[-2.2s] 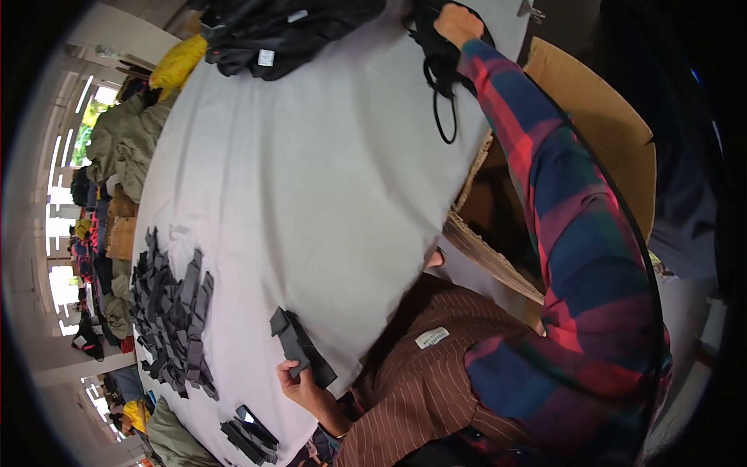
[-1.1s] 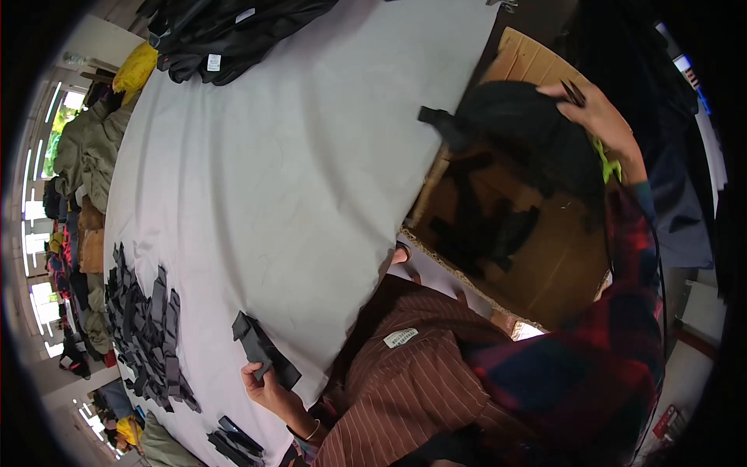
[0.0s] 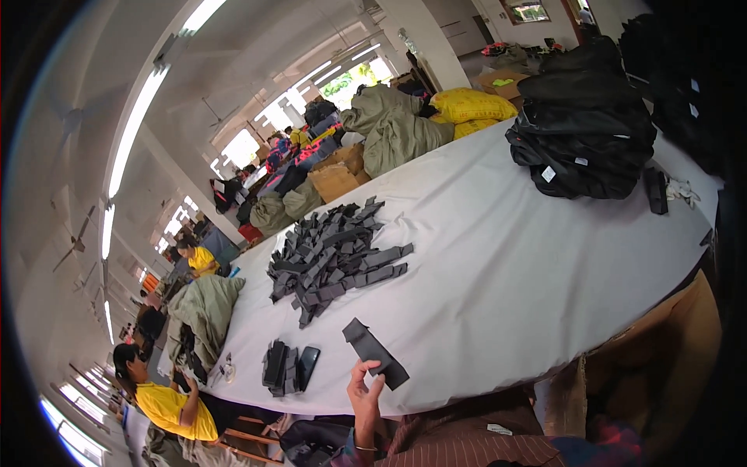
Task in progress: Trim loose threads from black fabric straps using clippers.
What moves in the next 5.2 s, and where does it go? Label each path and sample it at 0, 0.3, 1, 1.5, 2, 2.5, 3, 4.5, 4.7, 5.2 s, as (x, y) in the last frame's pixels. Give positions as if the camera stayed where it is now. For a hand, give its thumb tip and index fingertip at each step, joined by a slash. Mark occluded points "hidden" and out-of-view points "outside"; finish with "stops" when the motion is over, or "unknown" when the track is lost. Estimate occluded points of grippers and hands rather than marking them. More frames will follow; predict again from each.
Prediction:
black fabric strap: (375, 353) (402, 348) (407, 358) (415, 356) (422, 353) (419, 349) (423, 354) (432, 359) stops
thread clippers with neon yellow cord: (669, 347) (661, 349) (431, 360) (441, 356) (445, 360) (434, 364) (436, 366) (448, 355) (451, 353) (438, 363)
left hand: (381, 378)/(377, 365) (389, 354)/(393, 350) (408, 372)/(399, 350) (410, 368)/(406, 346) (414, 364)/(413, 343) (415, 360)/(414, 343) (418, 365)/(414, 346) (429, 371)/(433, 359) (433, 372)/(436, 360) (440, 376)/(443, 367)
right hand: (602, 389)/(604, 387) (667, 338)/(668, 330) (421, 372)/(416, 358) (439, 362)/(440, 352) (447, 363)/(446, 358) (436, 367)/(439, 360) (435, 367)/(439, 361) (447, 359)/(447, 352) (449, 360)/(450, 349) (441, 364)/(442, 357)

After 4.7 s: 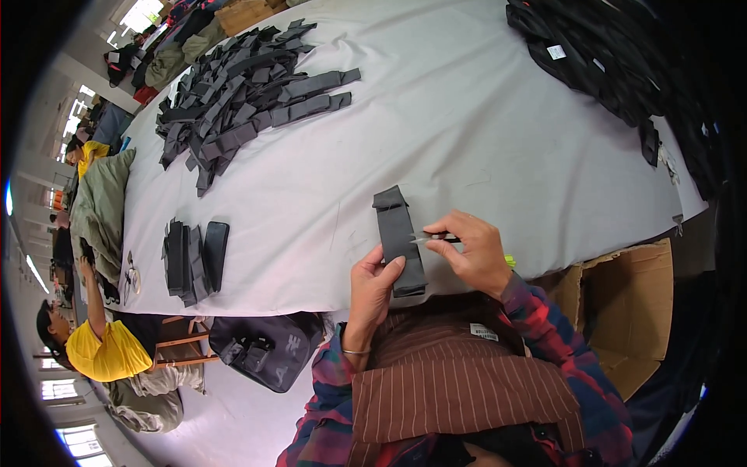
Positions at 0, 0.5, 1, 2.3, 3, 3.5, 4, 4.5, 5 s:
black fabric strap: (399, 241) (406, 241) (427, 252) (407, 266) (398, 263) (390, 267) stops
thread clippers with neon yellow cord: (434, 237) (414, 251) (443, 198) (456, 213) (432, 228) (431, 259) (421, 268) stops
left hand: (404, 261)/(404, 241) (413, 267)/(415, 253) (431, 294)/(430, 268) (414, 272)/(399, 252) (416, 265)/(393, 254) (384, 254)/(382, 239) (386, 258)/(381, 240) stops
right hand: (431, 247)/(433, 232) (419, 252)/(421, 243) (424, 204)/(428, 193) (440, 214)/(437, 207) (433, 231)/(434, 224) (433, 263)/(435, 257) (424, 270)/(427, 265) stops

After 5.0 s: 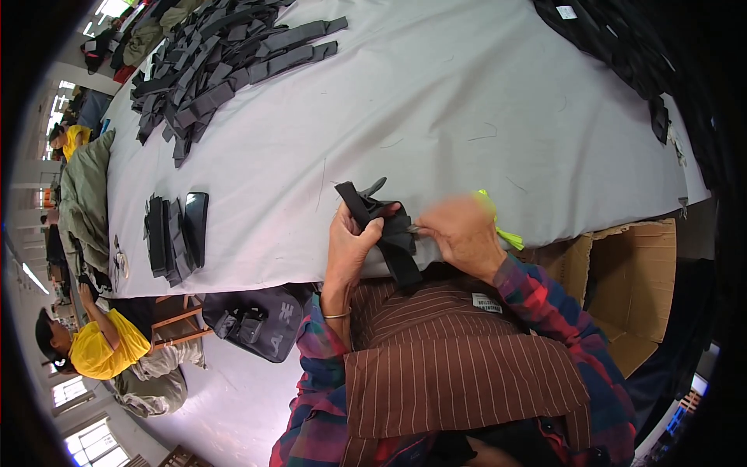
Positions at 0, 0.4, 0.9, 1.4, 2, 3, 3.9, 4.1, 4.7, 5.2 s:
left hand: (381, 220)/(377, 196) (376, 223)/(375, 197) (379, 227)/(377, 199) (379, 227)/(378, 198) (378, 233)/(374, 199) stops
right hand: (426, 229)/(430, 227) (423, 231)/(423, 224) (410, 237)/(409, 231) (418, 236)/(407, 226) (414, 238)/(413, 221) (406, 238)/(407, 231) (416, 243)/(398, 235) (417, 242)/(395, 235) (412, 243)/(413, 235) (402, 241)/(408, 235)

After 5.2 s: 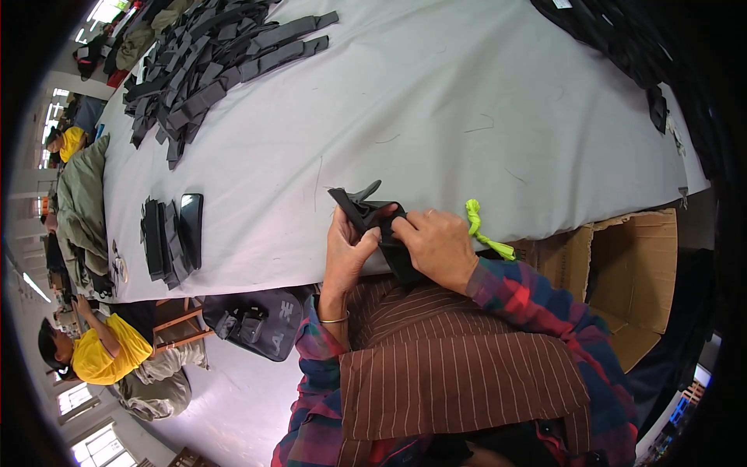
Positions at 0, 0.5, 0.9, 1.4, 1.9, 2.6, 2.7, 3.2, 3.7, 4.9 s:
black fabric strap: (385, 232) (387, 231) (384, 229) (385, 225) (385, 226) (384, 227) (370, 227) (158, 211) (160, 236) (160, 236)
thread clippers with neon yellow cord: hidden (410, 232) (438, 202) (428, 223) (423, 229) (413, 210) (433, 199) (484, 143) (485, 154) hidden
black smartphone: (191, 229) (191, 229) (191, 229) (191, 229) (191, 229) (191, 229) (191, 229) (191, 229) (190, 217) (535, 81)
left hand: (377, 231)/(369, 196) (379, 227)/(372, 194) (372, 228)/(367, 192) (374, 226)/(368, 197) (376, 226)/(372, 193) (379, 221)/(370, 191) (369, 220)/(360, 198) (172, 211)/(143, 200) (217, 217)/(190, 203) (496, 54)/(467, 24)
right hand: (399, 236)/(405, 231) (410, 232)/(396, 218) (450, 204)/(442, 196) (440, 217)/(432, 209) (430, 230)/(427, 220) (423, 213)/(430, 209) (438, 201)/(439, 197) (488, 146)/(484, 140) (484, 156)/(482, 148) (526, 112)/(514, 97)

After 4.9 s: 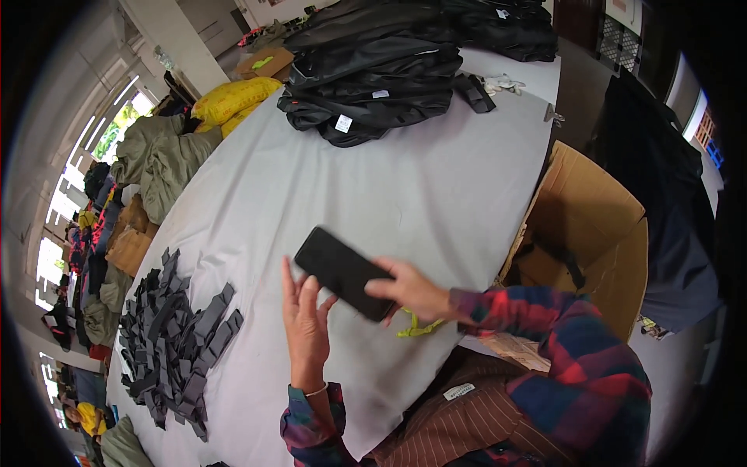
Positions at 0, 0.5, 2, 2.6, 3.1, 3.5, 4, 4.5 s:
thread clippers with neon yellow cord: hidden (378, 299) (378, 299) (377, 300) (383, 298) (369, 300) (379, 283) (359, 379)
black smartphone: (345, 274) (465, 134) (451, 133) stops
black fabric strap: hidden hidden (211, 366) (87, 315) (226, 295) (325, 353) (355, 333) (352, 413)
small bunch of black straps: hidden hidden hidden (146, 356) (233, 393) (246, 361) (274, 362) (278, 380)
left hand: (312, 282)/(289, 258) (240, 351)/(227, 336) (213, 359)/(204, 348) (91, 311)/(95, 307) (232, 302)/(232, 285) (275, 337)/(282, 321) (304, 316)/(312, 299) (311, 417)/(317, 394)
right hand: (368, 285)/(359, 271) (469, 134)/(467, 138) (430, 297)/(407, 282) (419, 300)/(398, 283) (410, 296)/(401, 282) (391, 297)/(383, 286) (402, 280)/(382, 272) (365, 382)/(345, 369)

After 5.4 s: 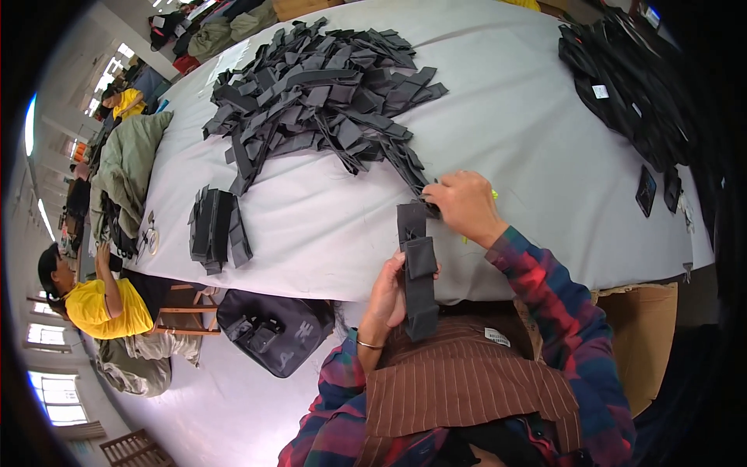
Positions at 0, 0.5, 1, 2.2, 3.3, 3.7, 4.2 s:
thread clippers with neon yellow cord: (427, 196) (426, 199) (428, 177) (511, 182) (500, 189) (495, 183) (525, 175)
black fabric strap: (418, 269) (395, 267) (412, 268) (485, 212) (476, 215) (475, 210) (492, 197)
large bunch of black straps: hidden hidden hidden (256, 134) (519, 52) (529, 90) (529, 90)
left hand: (399, 254)/(427, 249) (375, 247)/(405, 236) (396, 244)/(424, 237) (268, 175)/(239, 141) (529, 61)/(518, 46) (454, 95)/(456, 76) (451, 160)/(444, 139)
right hand: (432, 201)/(431, 194) (429, 205)/(426, 196) (436, 180)/(438, 176) (491, 187)/(485, 179) (483, 196)/(475, 188) (480, 190)/(470, 181) (508, 174)/(503, 167)

